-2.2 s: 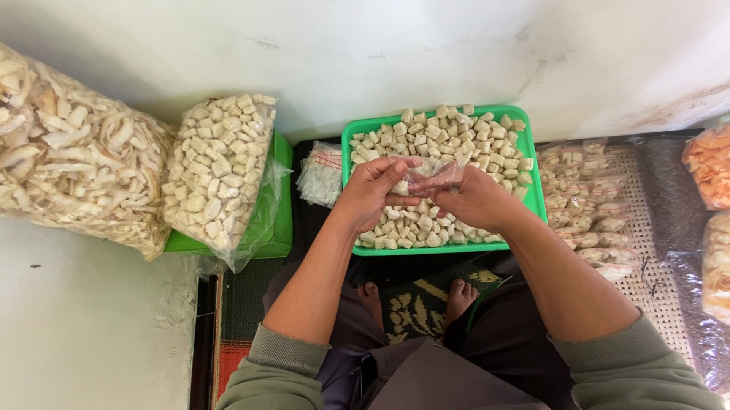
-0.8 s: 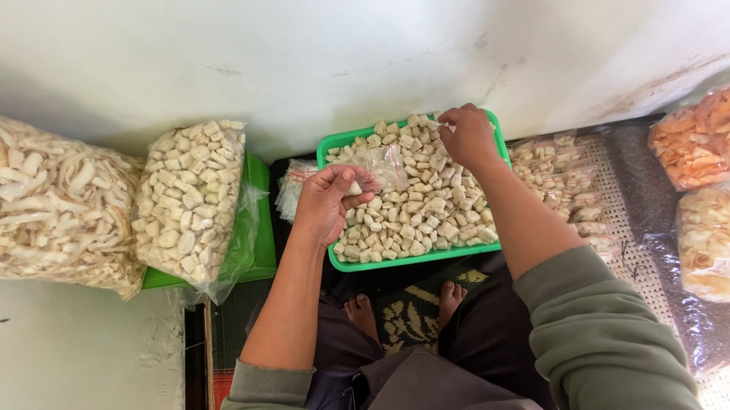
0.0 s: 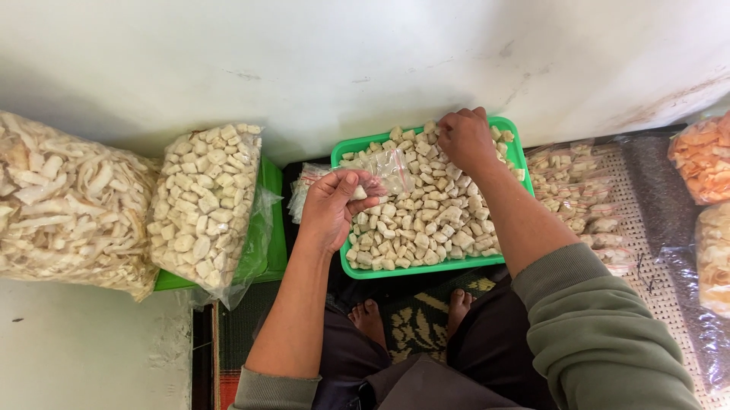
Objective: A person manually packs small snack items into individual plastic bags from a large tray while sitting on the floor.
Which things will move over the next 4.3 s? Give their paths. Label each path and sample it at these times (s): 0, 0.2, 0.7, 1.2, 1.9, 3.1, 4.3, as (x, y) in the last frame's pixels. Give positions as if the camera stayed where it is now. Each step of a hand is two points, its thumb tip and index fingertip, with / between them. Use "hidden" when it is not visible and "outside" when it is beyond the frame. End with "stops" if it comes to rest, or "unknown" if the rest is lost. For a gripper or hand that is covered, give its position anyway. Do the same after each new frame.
small clear zip bag: (381, 173) (382, 174) (382, 172) (392, 176) (394, 182) (402, 189) (401, 188)
pale snack cube: hidden hidden (439, 126) (426, 170) (422, 184) (397, 203) (394, 201)
left hand: (353, 172)/(364, 175) (353, 173)/(364, 176) (354, 172)/(363, 175) (364, 173)/(374, 177) (372, 177)/(379, 181) (379, 181)/(386, 184) (392, 202)/(387, 188)
right hand: (444, 134)/(440, 127) (440, 137)/(437, 119) (439, 133)/(439, 121) (431, 183)/(436, 167) (427, 192)/(429, 174) (413, 217)/(410, 196) (411, 205)/(403, 193)

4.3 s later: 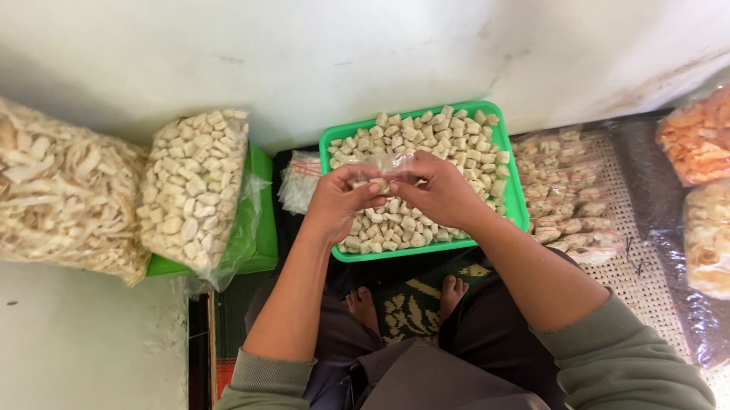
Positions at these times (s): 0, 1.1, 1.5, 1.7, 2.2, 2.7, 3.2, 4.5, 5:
small clear zip bag: (386, 171) (356, 149) (353, 150) (353, 150) (351, 148) (350, 148) (354, 150) (376, 161) (382, 163)
pale snack cube: (380, 184) (351, 165) (349, 165) (350, 166) (351, 164) (351, 165) (353, 166) (377, 175) (382, 180)
pale snack cube: hidden hidden hidden hidden hidden hidden (408, 137) (394, 166) (392, 165)
left hand: (378, 186)/(373, 174) (348, 165)/(343, 156) (346, 164)/(341, 155) (346, 165)/(341, 156) (347, 162)/(342, 153) (347, 163)/(342, 154) (350, 164)/(345, 155) (372, 172)/(367, 163) (378, 176)/(371, 167)
right hand: (395, 186)/(387, 175) (410, 125)/(403, 120) (415, 138)/(412, 127) (419, 133)/(417, 121) (427, 138)/(431, 129) (410, 150)/(411, 143) (413, 144)/(413, 133) (408, 175)/(410, 159) (410, 173)/(411, 162)

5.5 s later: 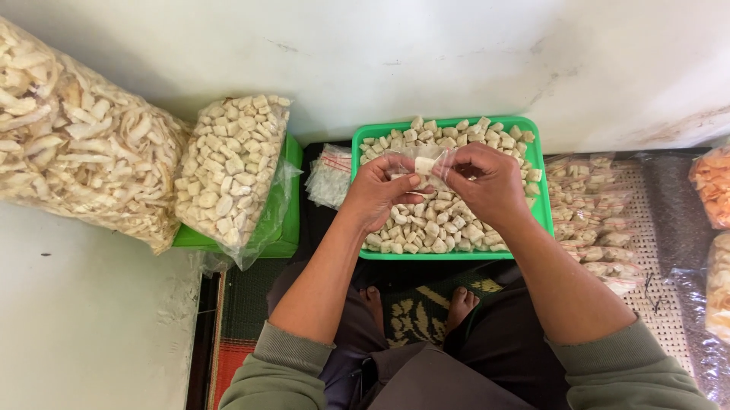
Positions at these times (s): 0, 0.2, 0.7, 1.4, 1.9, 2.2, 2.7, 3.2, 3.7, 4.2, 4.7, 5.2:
small clear zip bag: (420, 166) (418, 166) (421, 169) (419, 174) (401, 158) (390, 146) (389, 145) (397, 151) (414, 161) stops
pale snack cube: hidden hidden hidden hidden (399, 172) (388, 160) (388, 158) (396, 162) (413, 173) (416, 176) stops
pale snack cube: (424, 165) (418, 164) (409, 164) (399, 167) (378, 157) (366, 146) (366, 145) (375, 149) (393, 158) stops
pale snack cube: hidden hidden hidden hidden hidden hidden hidden (455, 142) (441, 157) (434, 161) (424, 158) (416, 160)
left hand: (417, 179)/(412, 167) (418, 179)/(410, 168) (417, 178)/(410, 165) (417, 179)/(411, 163) (393, 163)/(388, 155) (381, 151)/(379, 143) (380, 150)/(378, 141) (390, 152)/(388, 146) (406, 164)/(403, 155) stops
right hand: (436, 169)/(443, 166) (435, 168)/(438, 164) (447, 172)/(425, 170) (444, 174)/(420, 174) (480, 140)/(467, 128) (472, 141)/(466, 134) (452, 148)/(453, 139) (457, 149)/(466, 133) (449, 167)/(457, 153) (440, 169)/(448, 155) (435, 162)/(444, 153) (448, 164)/(432, 152)

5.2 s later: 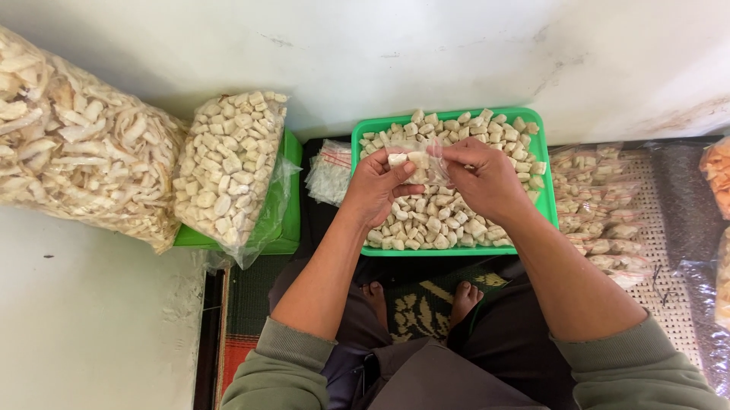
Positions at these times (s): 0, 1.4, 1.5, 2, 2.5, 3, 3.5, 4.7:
small clear zip bag: (417, 163) (396, 150) (396, 151) (387, 148) (385, 147) (385, 148) (384, 145) (390, 147)
pale snack cube: (417, 158) (389, 150) (389, 149) (382, 147) (381, 148) (380, 148) (377, 145) (385, 147)
left hand: (411, 165)/(407, 156) (383, 152)/(381, 144) (382, 151)/(380, 143) (374, 148)/(374, 141) (375, 147)/(373, 141) (373, 146)/(372, 140) (371, 143)/(369, 138) (378, 144)/(376, 141)
right hand: (451, 162)/(434, 150) (485, 139)/(480, 131) (477, 144)/(472, 138) (443, 143)/(440, 134) (440, 152)/(438, 148) (446, 155)/(443, 148) (423, 153)/(422, 142) (450, 137)/(455, 128)

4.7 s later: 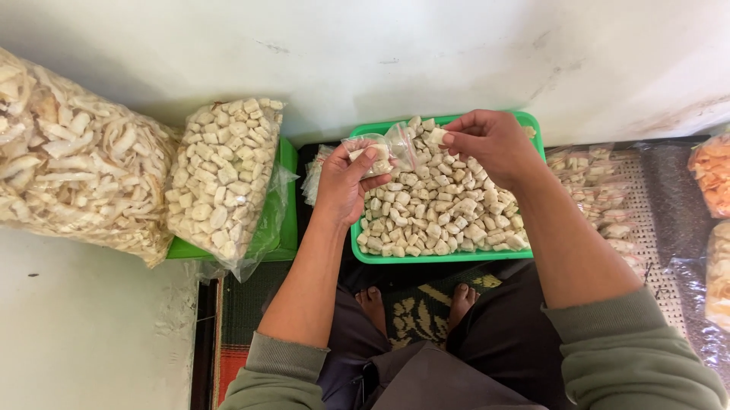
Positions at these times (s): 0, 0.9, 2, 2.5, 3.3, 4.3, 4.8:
small clear zip bag: (384, 151) (410, 171) (414, 190) stops
pale snack cube: (379, 151) (404, 169) hidden hidden hidden hidden hidden
pale snack cube: (438, 137) (437, 168) (428, 180) stops
left hand: (372, 149)/(370, 145) (405, 169)/(400, 161) (413, 180)/(411, 172) (410, 181)/(410, 174) (407, 179)/(407, 176) (411, 182)/(413, 173) (411, 187)/(412, 168)
right hand: (445, 140)/(450, 131) (442, 179)/(446, 162) (439, 184)/(439, 180) (435, 189)/(436, 193) (439, 188)/(439, 195) (435, 180)/(436, 188) (434, 183)/(437, 190)

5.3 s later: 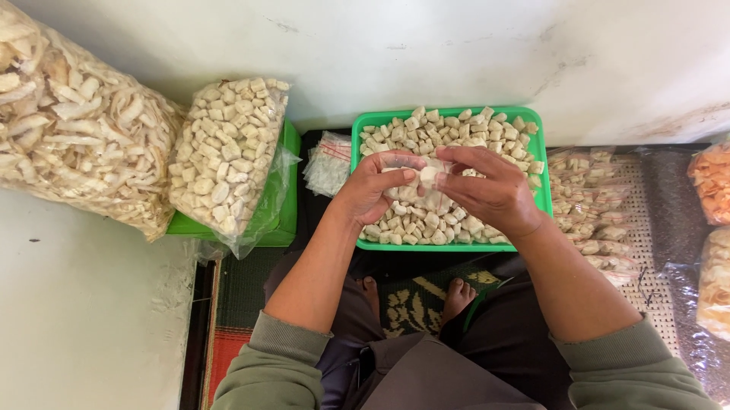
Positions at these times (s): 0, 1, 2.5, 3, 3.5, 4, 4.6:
right hand: (440, 177)/(436, 179) (438, 171)/(442, 181) (439, 170)/(443, 176) (437, 176)/(443, 161) (437, 175)/(441, 160) (433, 177)/(439, 170) (441, 165)/(441, 170)

